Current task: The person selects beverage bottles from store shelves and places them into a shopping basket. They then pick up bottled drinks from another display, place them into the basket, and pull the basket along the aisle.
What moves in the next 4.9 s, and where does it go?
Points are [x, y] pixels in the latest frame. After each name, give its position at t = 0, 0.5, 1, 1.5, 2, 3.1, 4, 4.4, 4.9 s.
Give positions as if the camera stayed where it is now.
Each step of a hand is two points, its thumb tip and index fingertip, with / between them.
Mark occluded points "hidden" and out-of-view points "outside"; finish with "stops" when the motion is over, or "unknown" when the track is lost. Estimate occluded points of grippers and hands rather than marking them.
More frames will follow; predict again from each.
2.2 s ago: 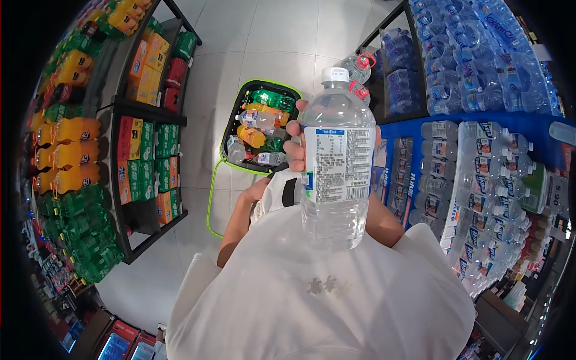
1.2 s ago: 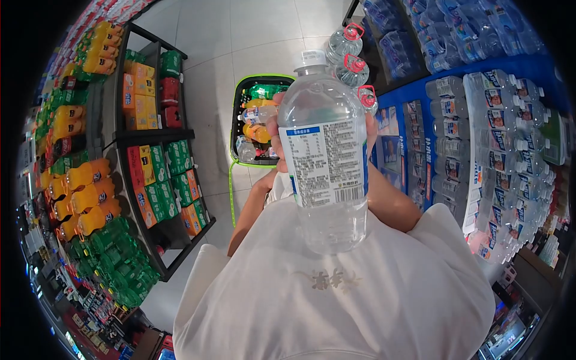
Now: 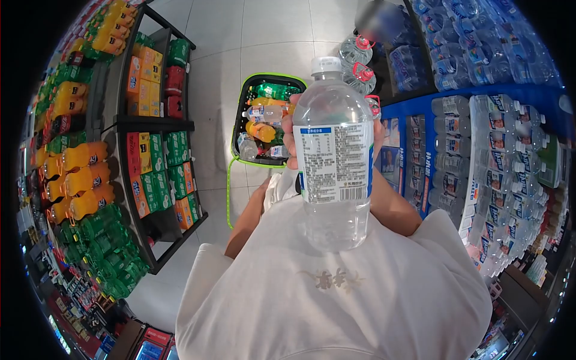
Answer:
clear drink bottle with white cap and blue-green label: [333, 157] [337, 151] [338, 155] [340, 158] [342, 156] [332, 164] [328, 168] [326, 171] [325, 174]
right hand: [375, 120]/[298, 105] [376, 115]/[310, 103] [382, 117]/[303, 100] [382, 121]/[305, 106] [384, 117]/[305, 106] [381, 120]/[303, 112] [370, 124]/[300, 120] [378, 125]/[300, 115] [369, 127]/[297, 120]

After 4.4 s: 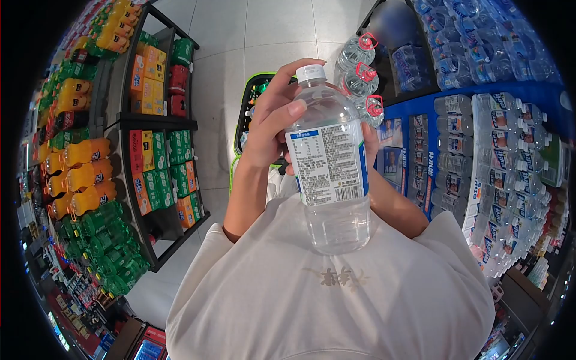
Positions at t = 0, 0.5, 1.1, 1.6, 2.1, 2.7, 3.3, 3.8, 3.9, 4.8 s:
left hand: [298, 103]/[318, 66] [295, 109]/[315, 69] [303, 122]/[313, 72] [304, 119]/[313, 72] [293, 122]/[303, 75] [304, 126]/[314, 75] [312, 126]/[319, 76] [316, 131]/[326, 74] [319, 132]/[324, 74] [329, 122]/[328, 69]
right hand: [379, 117]/[301, 108] [370, 118]/[298, 113] [363, 123]/[301, 119] [359, 124]/[302, 118] [352, 122]/[296, 123] [357, 126]/[301, 122] [365, 125]/[307, 121] [371, 125]/[312, 116] [372, 125]/[314, 116] [376, 120]/[313, 112]

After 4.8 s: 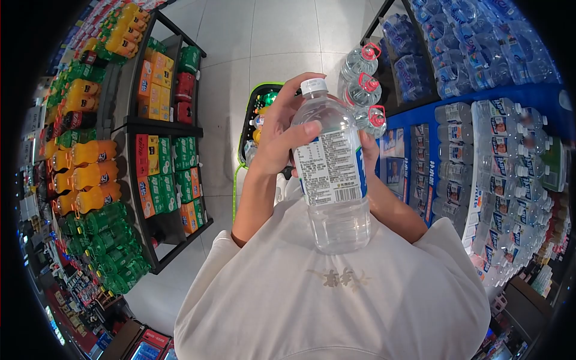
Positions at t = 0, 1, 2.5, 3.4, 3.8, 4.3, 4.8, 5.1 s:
clear drink bottle with white cap and blue-green label: [329, 166] [328, 166] [328, 173] [329, 179] [337, 185] [357, 187] [358, 182] [349, 176]
left hand: [317, 129]/[320, 79] [310, 119]/[321, 79] [307, 127]/[321, 82] [310, 136]/[322, 88] [327, 143]/[339, 93] [365, 143]/[376, 103] [361, 137]/[372, 99] [349, 134]/[359, 91]
right hand: [367, 127]/[308, 121] [364, 128]/[309, 121] [360, 142]/[304, 131] [359, 149]/[306, 133] [373, 156]/[322, 131] [389, 157]/[342, 145] [390, 154]/[341, 131] [382, 151]/[332, 124]

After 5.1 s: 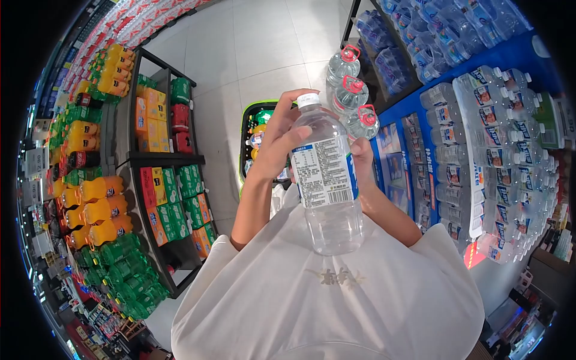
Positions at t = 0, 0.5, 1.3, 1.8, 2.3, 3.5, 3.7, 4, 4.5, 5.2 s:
clear drink bottle with white cap and blue-green label: [324, 173] [318, 168] [379, 154] [440, 142] [448, 139] [461, 145] [462, 146] [459, 147] [457, 146] [454, 143]
left hand: [310, 133]/[316, 93] [306, 135]/[302, 91] [372, 114]/[366, 80] [447, 105]/[437, 76] [456, 104]/[434, 76] [470, 115]/[458, 87] [470, 116]/[458, 88] [469, 118]/[457, 88] [467, 117]/[455, 87] [465, 112]/[453, 83]
right hand: [353, 144]/[303, 128] [346, 139]/[296, 128] [400, 127]/[352, 119] [449, 126]/[417, 106] [453, 123]/[423, 106] [466, 131]/[437, 109] [467, 132]/[438, 110] [463, 132]/[435, 119] [459, 131]/[433, 120] [455, 127]/[427, 117]

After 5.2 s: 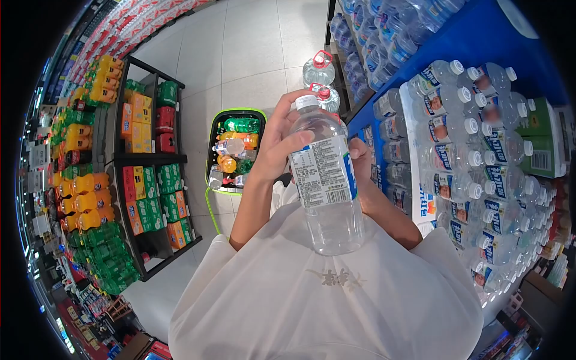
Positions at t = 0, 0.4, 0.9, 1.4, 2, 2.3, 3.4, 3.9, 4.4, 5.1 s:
clear drink bottle with white cap and blue-green label: [323, 174] [319, 170] [319, 168] [315, 172] [320, 179] [325, 182] [317, 181] [321, 175] [319, 169] [315, 162]
right hand: [350, 150]/[303, 140] [348, 145]/[299, 139] [347, 143]/[299, 135] [343, 146]/[297, 139] [341, 156]/[305, 152] [345, 158]/[312, 155] [337, 156]/[300, 157] [344, 151]/[307, 150] [341, 145]/[300, 143] [339, 139]/[296, 137]

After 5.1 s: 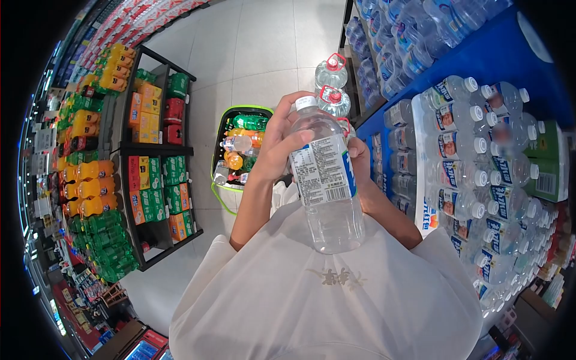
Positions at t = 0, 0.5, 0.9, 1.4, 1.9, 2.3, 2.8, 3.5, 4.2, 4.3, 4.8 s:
clear drink bottle with white cap and blue-green label: [323, 173] [322, 171] [324, 168] [273, 144] [214, 132] [224, 175] [238, 183] [245, 171] [240, 167] [240, 168] [223, 164]
left hand: [311, 136]/[313, 97] [308, 133]/[311, 94] [305, 120]/[315, 111] [270, 153]/[269, 131] [210, 130]/[222, 129] [230, 170]/[224, 179] [239, 181]/[233, 187] [239, 164]/[247, 167] [233, 163]/[241, 165] [232, 164]/[240, 165] [215, 165]/[225, 163]
right hand: [349, 150]/[306, 146] [347, 147]/[304, 142] [341, 146]/[314, 142] [272, 129]/[288, 118] [220, 122]/[229, 108] [269, 155]/[279, 148] [285, 166]/[291, 163] [296, 174]/[300, 172] [294, 172]/[299, 170] [293, 172]/[299, 170] [286, 170]/[292, 168]

